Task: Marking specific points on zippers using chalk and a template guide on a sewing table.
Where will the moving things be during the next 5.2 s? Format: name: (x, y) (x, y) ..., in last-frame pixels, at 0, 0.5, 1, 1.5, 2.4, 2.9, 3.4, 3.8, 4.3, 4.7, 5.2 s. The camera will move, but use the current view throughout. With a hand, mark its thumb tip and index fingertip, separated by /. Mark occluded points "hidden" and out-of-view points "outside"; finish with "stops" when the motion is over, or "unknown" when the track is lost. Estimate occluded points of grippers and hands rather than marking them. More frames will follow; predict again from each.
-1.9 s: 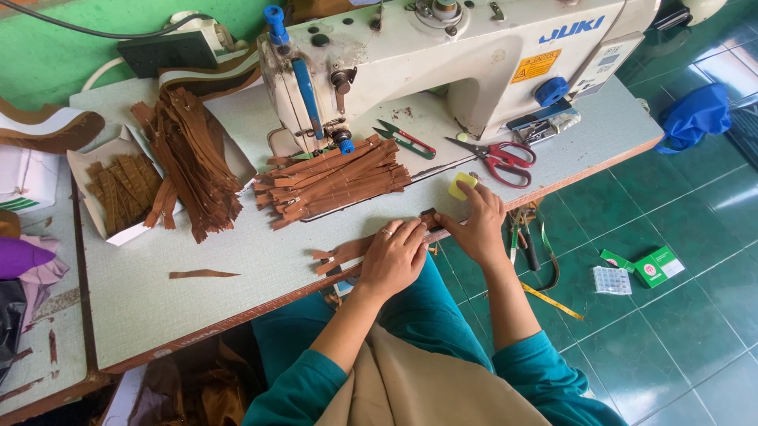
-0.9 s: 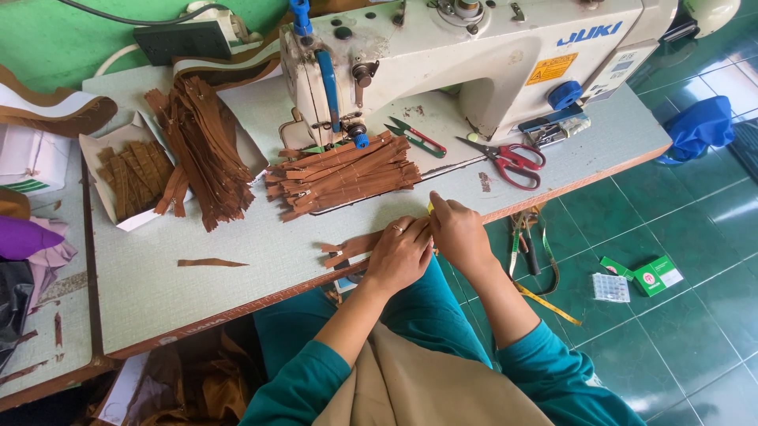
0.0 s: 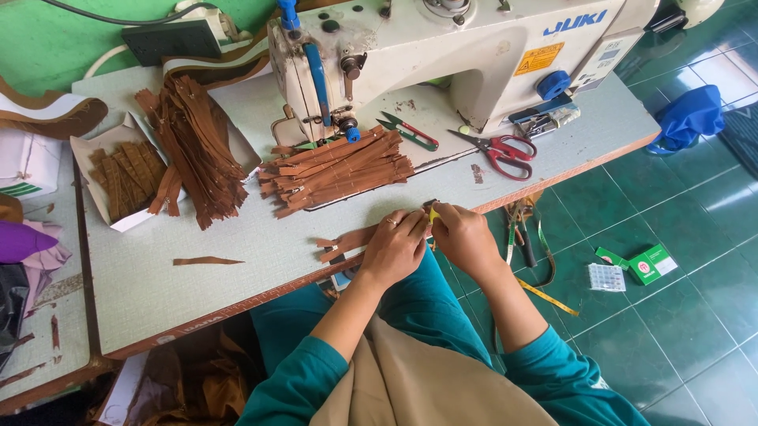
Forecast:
yellow tailor's chalk: (434, 215) (451, 195) (448, 199) (406, 215) (395, 214) (391, 228) hidden hidden hidden (375, 223) (372, 226)
left hand: (424, 236)/(431, 220) (421, 235)/(429, 220) (385, 245)/(387, 233) (381, 246)/(386, 234) (380, 247)/(384, 234) (381, 249)/(387, 236) (381, 249)/(387, 237) (368, 256)/(369, 242) stops
right hand: (438, 220)/(432, 209) (459, 208)/(442, 206) (456, 211)/(437, 215) (415, 218)/(407, 196) (398, 219)/(393, 201) (397, 235)/(394, 221) (412, 256)/(392, 229) (409, 259)/(392, 233) (408, 258)/(391, 232) (380, 224)/(372, 210) (376, 226)/(371, 212)

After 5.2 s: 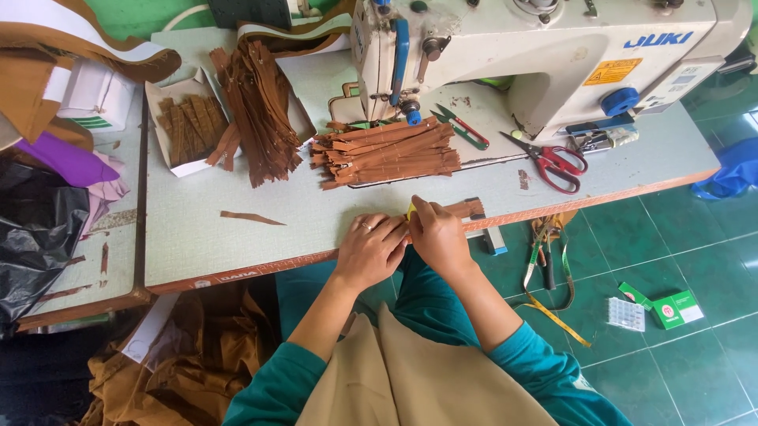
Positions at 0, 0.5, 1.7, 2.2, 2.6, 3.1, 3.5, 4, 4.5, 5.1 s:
yellow tailor's chalk: (412, 213) (421, 219) (455, 246) (505, 158) (503, 162) (499, 163) stops
brown zipper: (410, 221) (413, 223) (421, 220) (418, 206) stops
left hand: (405, 240)/(410, 226) (406, 240)/(410, 226) (405, 242)/(411, 226) (410, 242)/(411, 220) (392, 217)/(391, 198) (371, 215)/(371, 202) stops
right hand: (417, 213)/(414, 199) (425, 222)/(424, 206) (457, 253)/(449, 210) (512, 160)/(522, 142) (511, 163)/(523, 145) (507, 167)/(516, 150) stops

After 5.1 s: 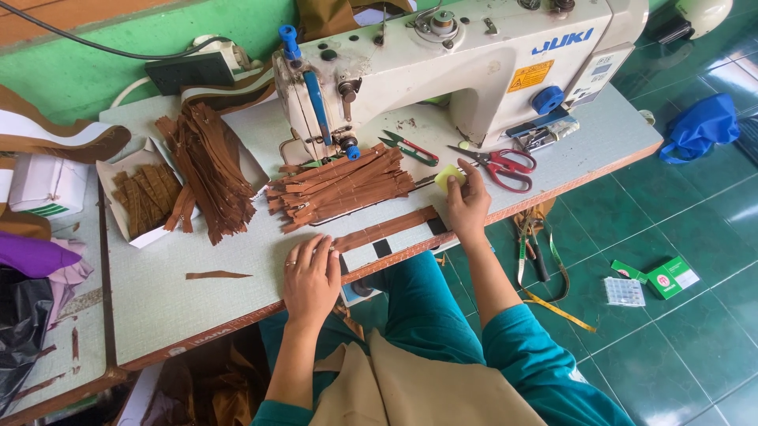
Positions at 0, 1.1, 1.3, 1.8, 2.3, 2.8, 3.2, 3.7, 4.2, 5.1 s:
yellow tailor's chalk: (448, 179) (448, 178) (448, 178) (448, 179) (449, 179) (448, 179) (432, 198) (429, 201) (351, 238) (347, 250)
left hand: (334, 251)/(330, 240) (335, 252)/(329, 239) (335, 252)/(329, 238) (335, 251)/(329, 238) (335, 251)/(329, 238) (336, 252)/(329, 239) (339, 255)/(335, 244) (339, 260)/(336, 253) stops
right hand: (455, 179)/(461, 162) (455, 179)/(461, 163) (454, 179)/(460, 162) (455, 180)/(461, 163) (455, 180)/(461, 163) (455, 180)/(460, 163) (435, 201)/(438, 177) (432, 203)/(433, 178) (354, 241)/(352, 226) (352, 256)/(352, 248)

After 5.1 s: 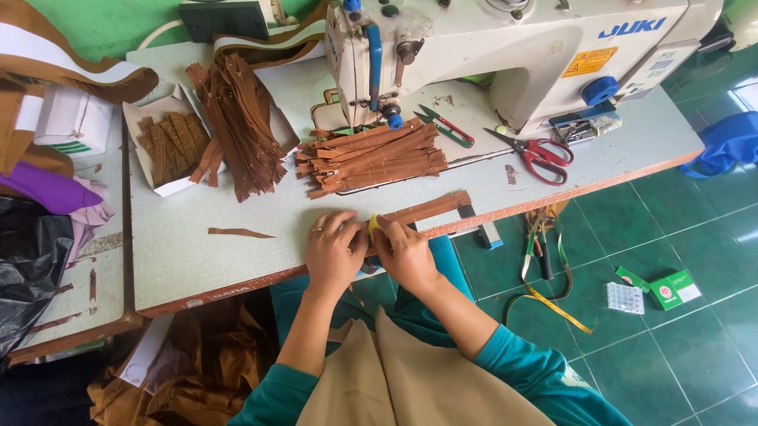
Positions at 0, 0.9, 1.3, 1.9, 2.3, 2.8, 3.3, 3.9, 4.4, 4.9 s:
yellow tailor's chalk: (374, 225) (470, 196) (482, 194) (483, 181) (498, 178) (493, 181) (491, 182) (495, 182) (508, 177) (482, 200)
left hand: (363, 229)/(363, 229) (376, 253)/(368, 232) (371, 246)/(369, 244) (361, 230)/(355, 224) (377, 233)/(364, 219) (361, 233)/(356, 236) (368, 239)/(369, 235) (366, 240)/(368, 236) (369, 233)/(366, 222) (456, 234)/(456, 212)
right hand: (379, 232)/(380, 223) (459, 226)/(460, 199) (470, 215)/(469, 195) (465, 202)/(470, 182) (474, 195)/(485, 177) (464, 203)/(481, 179) (465, 204)/(481, 179) (469, 204)/(485, 179) (481, 196)/(494, 174) (485, 210)/(486, 180)

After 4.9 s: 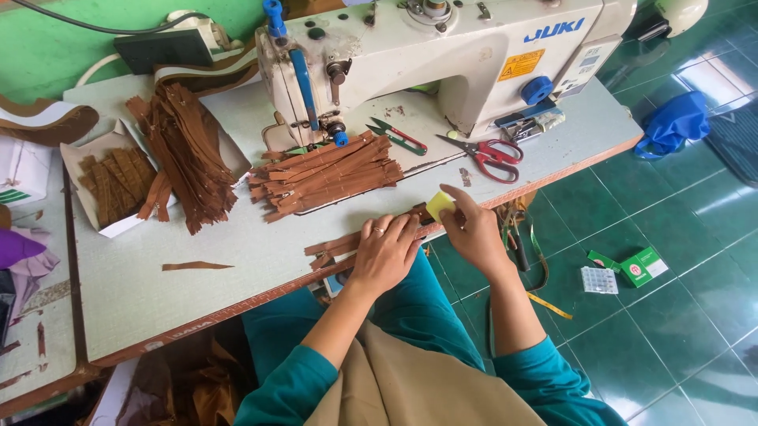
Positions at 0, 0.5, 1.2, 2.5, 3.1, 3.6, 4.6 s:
yellow tailor's chalk: (439, 206) (423, 210) (430, 216) hidden (410, 216) (382, 224) (384, 232)
left hand: (419, 241)/(418, 219) (419, 243)/(419, 223) (418, 243)/(419, 222) (372, 253)/(372, 240) stops
right hand: (443, 215)/(440, 186) (430, 215)/(423, 197) (434, 223)/(430, 205) (448, 245)/(427, 216) (414, 223)/(409, 200) (382, 228)/(380, 213) (385, 238)/(384, 226)

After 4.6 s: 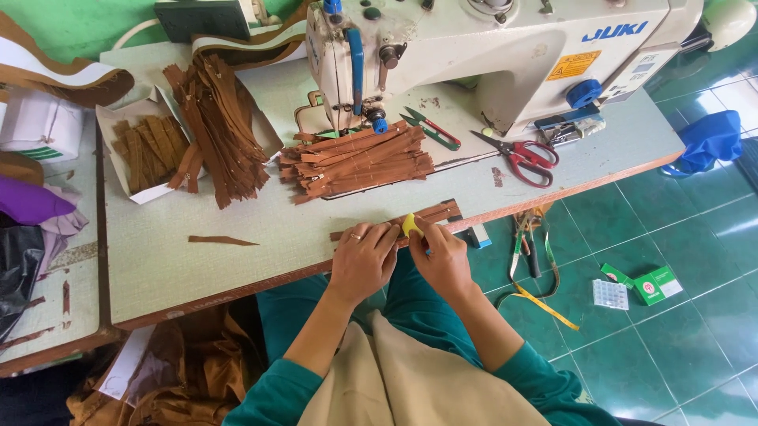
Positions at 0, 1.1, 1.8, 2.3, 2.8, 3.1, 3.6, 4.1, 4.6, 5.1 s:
yellow tailor's chalk: (411, 225) (412, 219) (390, 218) (397, 226) (394, 232) (441, 244) (400, 259) (410, 257) (401, 267) (423, 259)
left hand: (397, 248)/(402, 230) (380, 251)/(387, 234) (379, 247)/(389, 232) (380, 247)/(388, 231) (379, 248)/(388, 231) (382, 248)/(387, 232) (386, 251)/(385, 230) (356, 247)/(359, 231) (351, 238)/(352, 229) (348, 244)/(352, 240)
right hand: (411, 231)/(412, 219) (417, 223)/(410, 202) (392, 224)/(388, 209) (400, 231)/(397, 214) (397, 234)/(391, 219) (440, 253)/(434, 209) (399, 264)/(391, 205) (414, 259)/(406, 219) (406, 265)/(399, 217) (427, 257)/(438, 211)

